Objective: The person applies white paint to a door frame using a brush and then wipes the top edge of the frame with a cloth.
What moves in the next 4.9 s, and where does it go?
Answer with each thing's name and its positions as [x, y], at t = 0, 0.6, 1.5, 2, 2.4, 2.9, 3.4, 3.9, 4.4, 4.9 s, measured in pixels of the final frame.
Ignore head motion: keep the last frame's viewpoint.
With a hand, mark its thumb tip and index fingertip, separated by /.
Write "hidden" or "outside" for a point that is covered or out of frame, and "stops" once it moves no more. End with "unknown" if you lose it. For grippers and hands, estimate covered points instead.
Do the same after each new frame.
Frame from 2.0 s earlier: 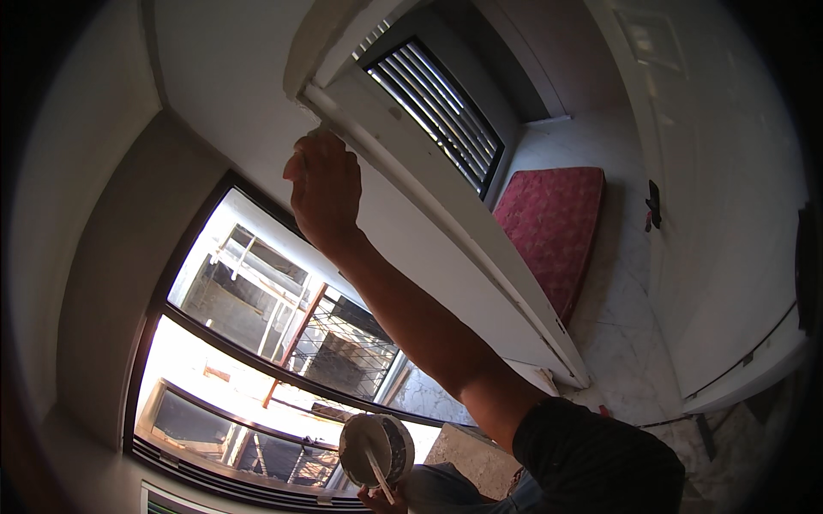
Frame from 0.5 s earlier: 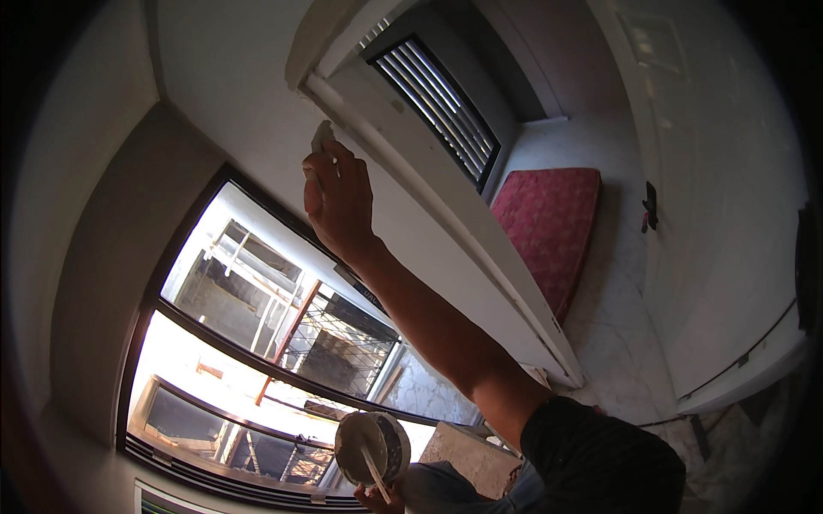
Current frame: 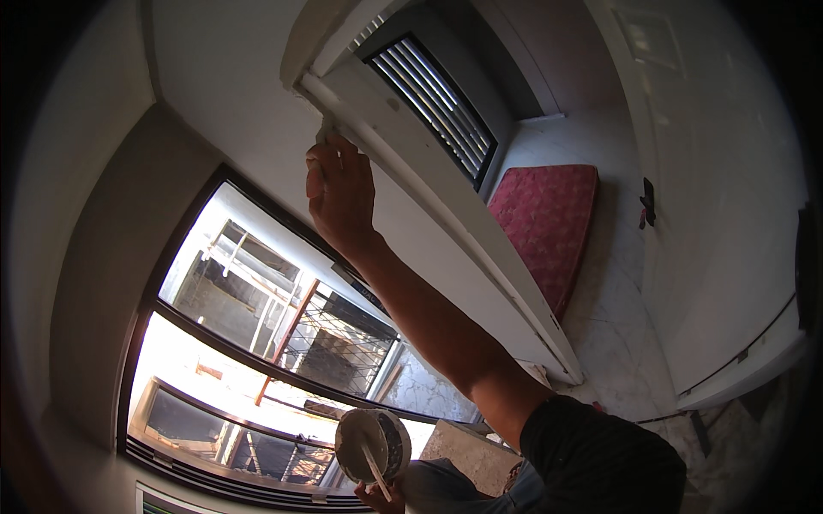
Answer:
paintbrush with red-tipped handle: [324, 137] [333, 147] [349, 158] [357, 166] [364, 188] [382, 213] [371, 189] [342, 164] stops
left hand: [390, 481]/[359, 479] [392, 483]/[364, 480] [385, 481]/[361, 476] [394, 480]/[364, 480] [393, 481]/[364, 481] [393, 479]/[365, 480] [388, 481]/[361, 479] [355, 486]/[369, 468] [357, 483]/[373, 466] [362, 484]/[370, 464]
right hand: [317, 176]/[313, 158] [328, 185]/[325, 162] [341, 182]/[344, 176] [351, 187]/[354, 181] [357, 203]/[363, 194] [367, 225]/[384, 215] [364, 200]/[370, 184] [334, 193]/[335, 169] [336, 195]/[341, 165] [338, 184]/[341, 166]

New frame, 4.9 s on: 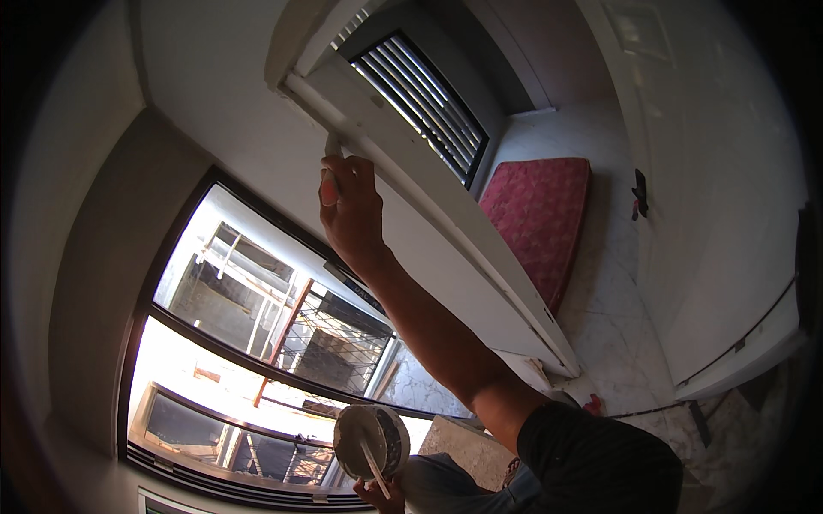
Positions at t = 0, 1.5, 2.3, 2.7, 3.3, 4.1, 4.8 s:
paintbrush with red-tipped handle: [331, 158] [338, 161] [343, 160] [351, 166] [359, 174] [368, 183] [381, 194]
right hand: [324, 182]/[327, 164] [331, 183]/[335, 167] [336, 181]/[340, 166] [345, 184]/[348, 171] [352, 190]/[355, 179] [363, 200]/[366, 189] [375, 210]/[379, 197]

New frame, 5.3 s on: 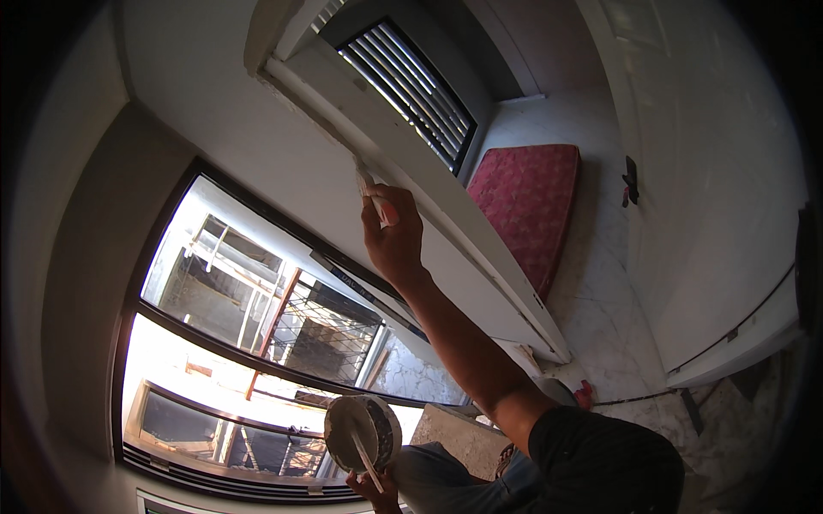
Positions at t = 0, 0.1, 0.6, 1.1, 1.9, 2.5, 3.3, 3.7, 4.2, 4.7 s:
paintbrush with red-tipped handle: [372, 189] [367, 190] [345, 172] [353, 176] [353, 176] [362, 181] [369, 189] [375, 195] [381, 201] [393, 205]
left hand: [347, 474]/[360, 453] [346, 475]/[359, 455] [347, 473]/[361, 454] [347, 473]/[360, 455] [346, 475]/[358, 456] [365, 473]/[362, 458] [371, 473]/[357, 464] [370, 471]/[352, 467] [365, 473]/[346, 472] [370, 469]/[352, 466]
right hand: [367, 205]/[371, 191] [361, 205]/[365, 192] [337, 189]/[341, 176] [349, 191]/[352, 178] [347, 189]/[352, 176] [358, 191]/[364, 178] [365, 200]/[371, 189] unknown

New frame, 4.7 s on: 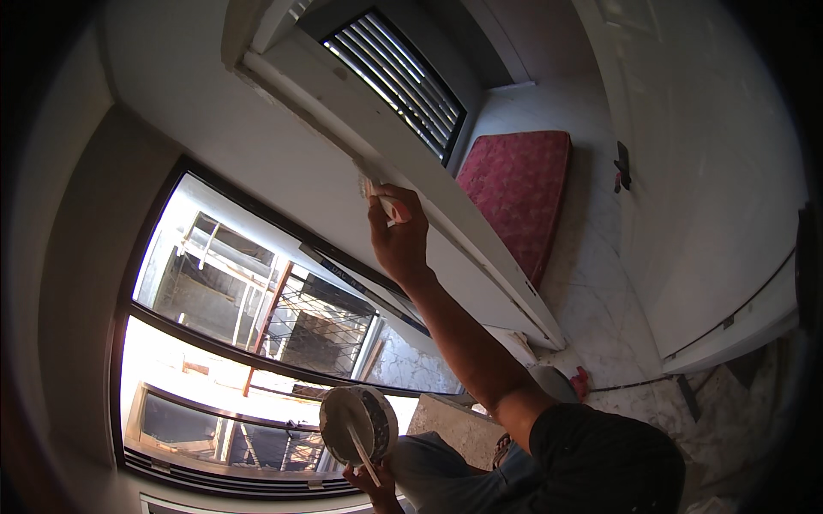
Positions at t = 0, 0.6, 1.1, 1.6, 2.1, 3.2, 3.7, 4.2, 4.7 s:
paintbrush with red-tipped handle: [377, 194] [381, 202] [388, 206] [396, 210] [397, 215] [392, 217] [394, 214] [392, 212] [398, 217]
left hand: [366, 462]/[349, 459] [364, 467]/[345, 458] [348, 471]/[354, 449] [354, 468]/[352, 450] [380, 467]/[347, 464] [345, 469]/[354, 446] [351, 467]/[353, 446] [373, 466]/[355, 453] [378, 465]/[348, 461]
right hand: [373, 204]/[379, 191] [379, 210]/[384, 199] [385, 217]/[391, 206] [396, 220]/[399, 211] [397, 226]/[401, 215] [387, 235]/[390, 222] [391, 231]/[394, 219] [388, 228]/[391, 216] [394, 233]/[396, 222]

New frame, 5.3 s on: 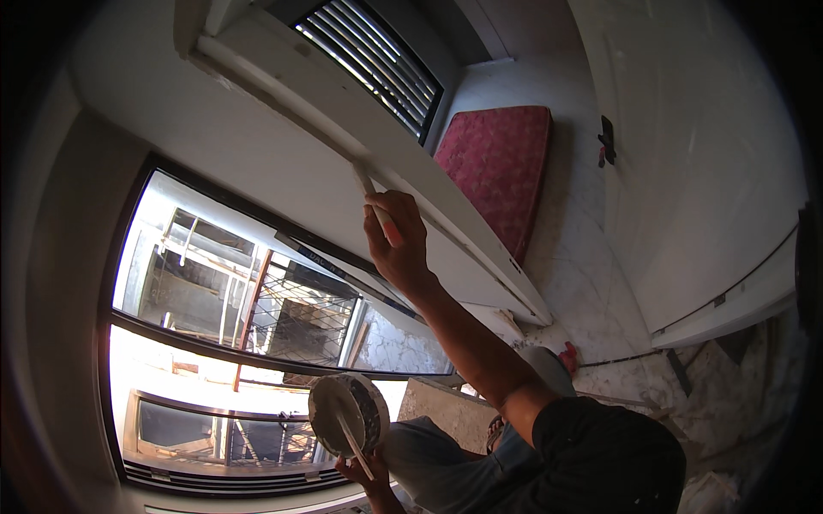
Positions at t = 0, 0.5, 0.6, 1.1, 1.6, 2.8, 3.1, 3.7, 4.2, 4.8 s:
paintbrush with red-tipped handle: [372, 198] [374, 197] [376, 200] [384, 207] hidden [400, 215] [403, 216] [406, 219] [410, 221] [414, 223]
left hand: [358, 451]/[340, 450] [362, 451]/[339, 449] [365, 453]/[340, 449] [359, 452]/[339, 452] [356, 454]/[340, 445] [361, 451]/[339, 450] [360, 450]/[341, 450] [340, 459]/[342, 436] [337, 460]/[346, 433] [369, 449]/[340, 451]

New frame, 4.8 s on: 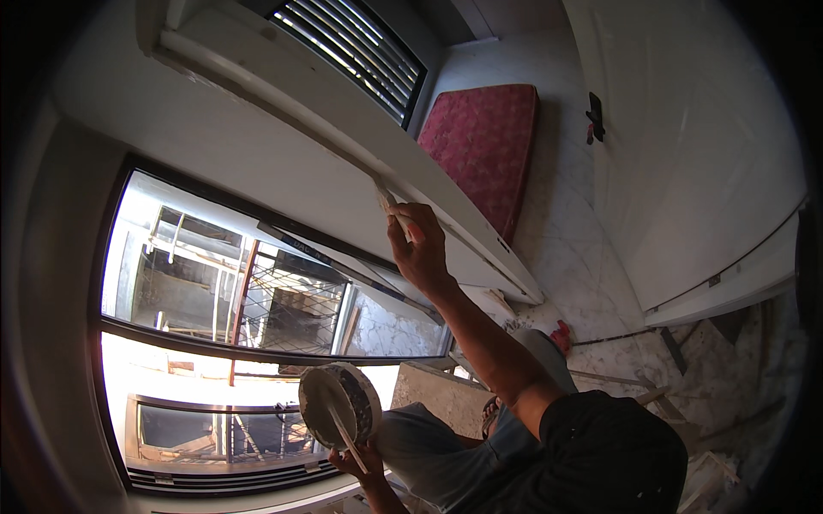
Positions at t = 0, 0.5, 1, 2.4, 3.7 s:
paintbrush with red-tipped handle: [392, 206] [395, 210] [400, 214] [415, 223] [407, 213]
right hand: [393, 221]/[396, 210] [397, 224]/[399, 214] [402, 227]/[404, 218] [418, 237]/[420, 228] [407, 226]/[409, 216]

